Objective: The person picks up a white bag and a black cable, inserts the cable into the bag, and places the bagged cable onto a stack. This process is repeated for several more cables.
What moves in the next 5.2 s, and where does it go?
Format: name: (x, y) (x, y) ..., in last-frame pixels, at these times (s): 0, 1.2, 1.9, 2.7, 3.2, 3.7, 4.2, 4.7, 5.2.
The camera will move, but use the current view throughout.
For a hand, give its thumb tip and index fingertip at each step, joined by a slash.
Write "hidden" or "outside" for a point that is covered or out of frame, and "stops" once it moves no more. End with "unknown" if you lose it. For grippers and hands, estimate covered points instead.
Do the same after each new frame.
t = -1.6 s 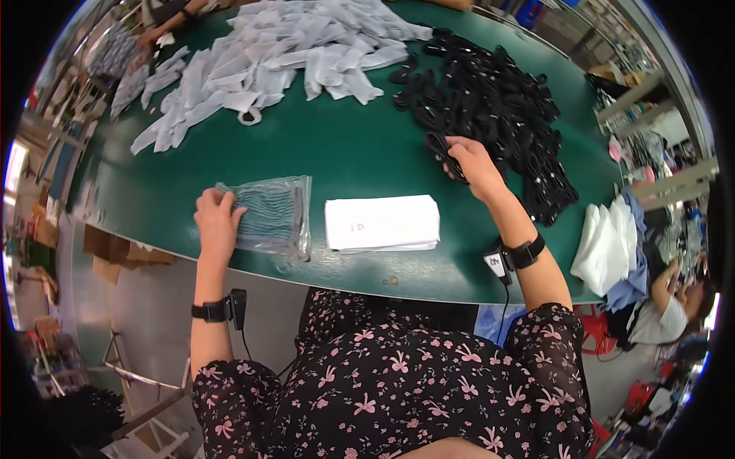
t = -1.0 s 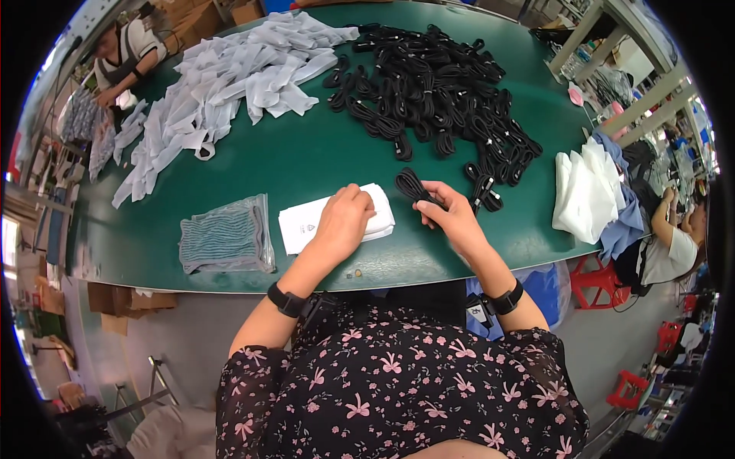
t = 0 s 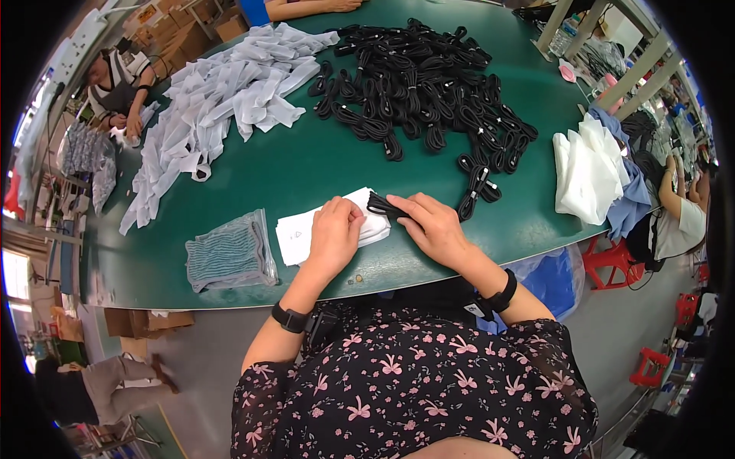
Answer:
coiled black cable: (472, 194) (472, 194) (472, 194) (474, 186) (484, 194) (404, 209) (392, 211) (394, 232) (375, 199)
white translucent bag: (333, 224) (346, 209) (295, 138) (286, 125) stops
white translucent bag: hidden hidden hidden hidden (333, 225) (334, 225) (328, 221) (325, 205) (342, 209)
left hand: (358, 216)/(354, 214) (352, 205)/(348, 200) (276, 126)/(282, 125) (362, 249)/(359, 194) (367, 223)/(361, 217) (357, 216)/(354, 215) (349, 217)/(348, 214) (359, 222)/(359, 220) (343, 195)/(338, 192)
right hand: (404, 222)/(392, 199) (381, 218)/(383, 202) (401, 174)/(408, 158) (466, 215)/(468, 193) (484, 208)/(490, 186) (412, 222)/(409, 198) (404, 225)/(396, 200) (400, 230)/(391, 213) (370, 217)/(368, 195)

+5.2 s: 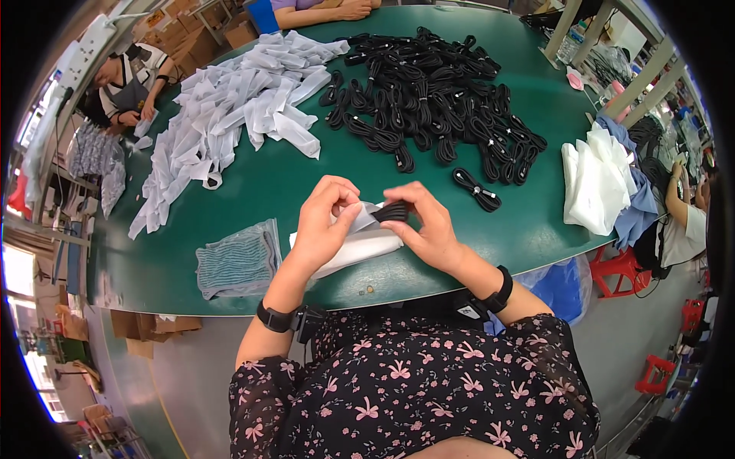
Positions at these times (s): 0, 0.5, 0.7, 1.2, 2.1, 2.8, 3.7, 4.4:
coiled black cable: (477, 189) (471, 187) (472, 192) (413, 218) (398, 235) (400, 247) (390, 248) hidden
white translucent bag: (354, 219) (268, 158) stops
white translucent bag: hidden hidden hidden (347, 236) (333, 226) (330, 232) (360, 243) (367, 211)
left hand: (356, 206)/(351, 203) (275, 137)/(271, 130) (363, 224)/(359, 211) (371, 232)/(366, 228) (364, 228)/(360, 227) (369, 239)/(370, 236) (368, 235)/(365, 232) (345, 175)/(352, 175)
right hand: (382, 228)/(381, 207) (476, 194)/(478, 178) (479, 203)/(479, 188) (422, 230)/(419, 205) (412, 242)/(400, 223) (405, 239)/(397, 230) (402, 240)/(401, 235) (390, 203)/(391, 190)

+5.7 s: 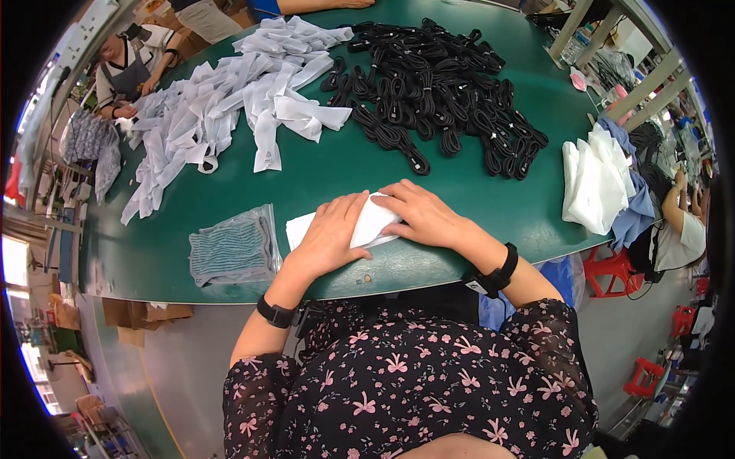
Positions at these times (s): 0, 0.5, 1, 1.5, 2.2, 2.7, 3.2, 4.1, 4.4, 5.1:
coiled black cable: (410, 154) (410, 154) (411, 148) (412, 166) (406, 213) (408, 237) (392, 198) hidden hidden hidden
white translucent bag: hidden hidden hidden (344, 226) (345, 229) (339, 213) (357, 210) (310, 142) stops
left hand: (368, 250)/(367, 192) (368, 258)/(365, 194) (376, 231)/(369, 210) (373, 221)/(369, 216) (367, 221)/(365, 217) (374, 227)/(374, 223) (363, 194)/(357, 192) (331, 246)/(323, 207) (333, 251)/(319, 220) (336, 257)/(328, 194)
right hand: (386, 235)/(376, 198) (389, 243)/(374, 197) (407, 175)/(409, 147) (422, 173)/(425, 165) (422, 225)/(417, 206) (412, 239)/(403, 227) (393, 209)/(393, 185) (379, 230)/(369, 199) (378, 230)/(374, 206) (386, 233)/(372, 183)

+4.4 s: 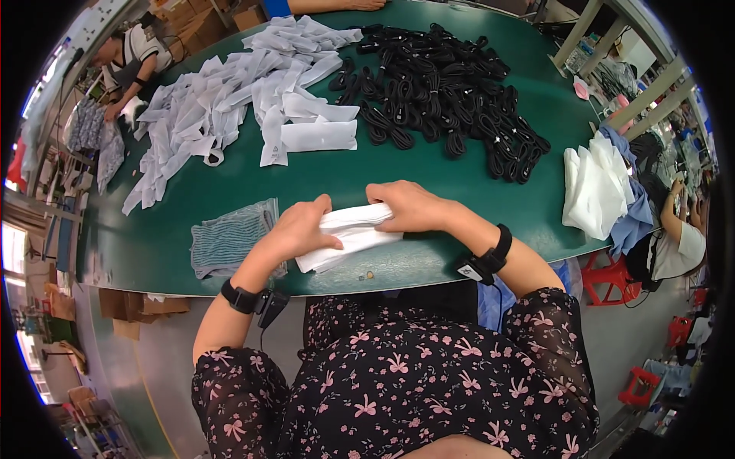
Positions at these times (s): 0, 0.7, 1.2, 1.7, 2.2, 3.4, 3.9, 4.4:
coiled black cable: (455, 140) (455, 140) (455, 140) (460, 144) (433, 187) (410, 234) (400, 212) hidden
white translucent bag: hidden hidden hidden hidden (348, 225) (351, 221) (375, 210) (330, 117)
left hand: (336, 246)/(323, 214) (339, 252)/(333, 189) (330, 253)/(325, 199) (254, 249)/(249, 248) (375, 223)/(375, 214) (376, 233)/(376, 228) (377, 211)/(375, 204) (295, 111)/(292, 108)
right hand: (381, 227)/(378, 203) (389, 230)/(378, 179) (399, 212)/(392, 167) (456, 161)/(461, 143) (440, 195)/(441, 188) (418, 238)/(411, 221) (410, 214)/(406, 198) (402, 143)/(402, 127)

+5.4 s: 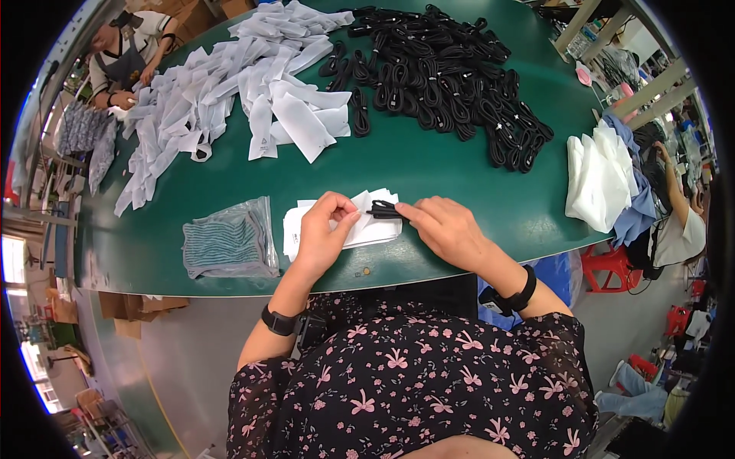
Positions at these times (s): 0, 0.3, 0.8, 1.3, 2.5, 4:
coiled black cable: (361, 112) (361, 112) (361, 112) (361, 112) (404, 210) (402, 227)
white translucent bag: (342, 218) (348, 227) (358, 230) (326, 159) (277, 134) (277, 134)
left hand: (357, 217)/(353, 214) (362, 224)/(360, 220) (366, 223)/(365, 219) (303, 138)/(305, 137) (362, 222)/(357, 219) (354, 218)/(352, 215)
right hand: (419, 224)/(401, 206) (421, 229)/(398, 217) (403, 222)/(394, 208) (367, 141)/(357, 120) (425, 223)/(411, 201) (423, 235)/(402, 226)

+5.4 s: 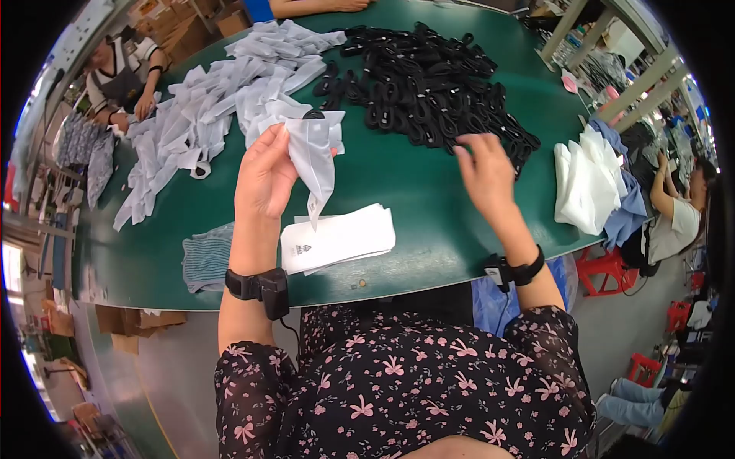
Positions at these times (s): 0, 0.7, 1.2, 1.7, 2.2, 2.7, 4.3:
coiled black cable: hidden (495, 149) (450, 195) (407, 224) (404, 231) (403, 240) hidden
coiled black cable: hidden hidden (482, 151) (482, 151) (482, 151) (482, 151) (406, 216)
white translucent bag: (314, 161) (286, 150) stops
white translucent bag: hidden hidden (338, 235) (337, 237) (337, 235) (340, 232) (324, 127)
left hand: (286, 131)/(304, 125) (320, 179)/(315, 162) (361, 234)/(356, 230) (363, 238)/(358, 234) (357, 233)/(352, 232) (368, 238)/(364, 237) (356, 235)/(352, 233)
right hand: (460, 152)/(466, 144) (487, 165)/(493, 154) (468, 194)/(455, 198) (431, 228)/(422, 223) (420, 238)/(415, 225) (402, 250)/(400, 232) (414, 224)/(411, 202)

